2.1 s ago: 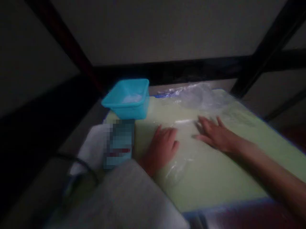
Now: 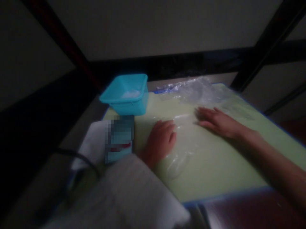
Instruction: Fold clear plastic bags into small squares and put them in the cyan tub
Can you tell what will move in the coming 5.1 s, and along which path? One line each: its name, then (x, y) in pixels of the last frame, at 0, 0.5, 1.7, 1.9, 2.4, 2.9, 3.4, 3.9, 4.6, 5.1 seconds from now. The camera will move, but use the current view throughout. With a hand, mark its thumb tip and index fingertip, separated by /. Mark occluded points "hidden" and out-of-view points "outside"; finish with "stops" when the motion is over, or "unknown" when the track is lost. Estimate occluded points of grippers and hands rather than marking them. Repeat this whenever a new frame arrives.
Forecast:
clear plastic glove-shaped bag: (183, 135) (181, 135) (181, 131) (181, 131) (182, 132) (183, 132) (182, 132) (181, 132) (180, 130) (182, 129)
left hand: (174, 133)/(177, 129) (169, 134)/(174, 136) (174, 139)/(176, 127) (174, 138)/(175, 125) (179, 140)/(181, 128) (174, 145)/(181, 142) (178, 141)/(182, 140) (175, 139)/(178, 137) (185, 155)/(188, 159) (192, 172)/(194, 146)
right hand: (199, 123)/(195, 113) (191, 161)/(192, 161) (189, 139)/(190, 138) (190, 141)/(189, 134) (189, 138)/(189, 127) (190, 137)/(188, 128) (189, 140)/(187, 130) (188, 149)/(184, 135) (189, 146)/(184, 135) (195, 130)/(192, 124)

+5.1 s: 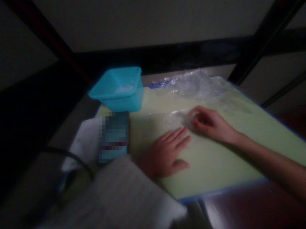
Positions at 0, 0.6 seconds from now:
left hand: (189, 167)/(192, 141) (188, 156)/(187, 131)

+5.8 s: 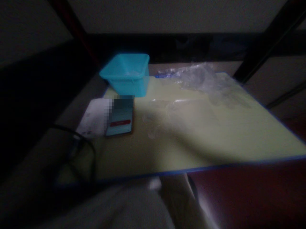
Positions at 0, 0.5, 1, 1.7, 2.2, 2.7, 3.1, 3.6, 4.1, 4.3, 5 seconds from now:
clear plastic glove-shaped bag: (182, 116) (182, 116) (182, 116) (179, 120) (178, 118) (183, 118) (185, 121) (185, 125) (184, 129) stops

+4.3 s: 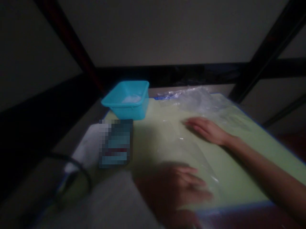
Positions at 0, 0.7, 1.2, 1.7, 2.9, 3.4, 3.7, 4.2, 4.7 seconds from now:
left hand: outside/(213, 199) (198, 205)/(203, 194) (169, 144)/(166, 130) (169, 141)/(164, 127) (166, 137)/(171, 130) (168, 139)/(173, 143) (167, 142)/(173, 146) (168, 145)/(174, 149) (169, 146)/(176, 151)
right hand: (194, 129)/(185, 124) (192, 127)/(187, 119) (185, 149)/(177, 128) (185, 141)/(180, 123) (191, 142)/(181, 133) (214, 188)/(219, 193) (225, 205)/(221, 207) (222, 206)/(222, 206) (231, 196)/(215, 190)

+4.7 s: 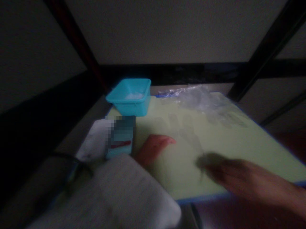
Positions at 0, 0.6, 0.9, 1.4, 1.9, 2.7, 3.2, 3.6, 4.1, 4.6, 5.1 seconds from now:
clear plastic glove-shaped bag: (183, 150) (180, 148) (179, 136) (175, 127) stops
left hand: (170, 140)/(176, 145) (168, 135)/(172, 140) (165, 126)/(169, 137) (167, 131)/(166, 134) (165, 129)/(165, 133) (163, 128)/(160, 121) (162, 123)/(163, 117) (162, 121)/(162, 112) (161, 122)/(160, 110) (159, 123)/(163, 111) (169, 130)/(173, 122)
right hand: (226, 183)/(212, 179) (215, 161)/(204, 161) (197, 123)/(198, 127) (190, 112)/(191, 111) (192, 130)/(193, 120) (190, 126)/(192, 117) (187, 120)/(187, 112) (186, 118)/(187, 109) (189, 118)/(189, 110) (192, 117)/(189, 107) (182, 129)/(180, 119)

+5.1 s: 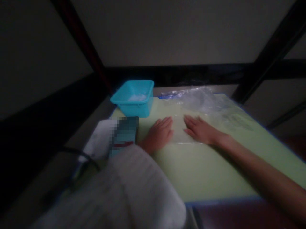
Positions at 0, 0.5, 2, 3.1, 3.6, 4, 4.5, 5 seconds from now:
left hand: (171, 132)/(175, 123) (166, 132)/(169, 120) (178, 131)/(180, 123) (166, 140)/(170, 136) (166, 146)/(169, 144) (165, 146)/(169, 138) (165, 144)/(168, 139) (161, 131)/(163, 132)
right hand: (185, 131)/(182, 120) (188, 130)/(185, 118) (185, 131)/(182, 120) (199, 144)/(203, 148) (199, 143)/(203, 148) (202, 141)/(202, 144) (199, 138)/(196, 139) (204, 125)/(203, 127)

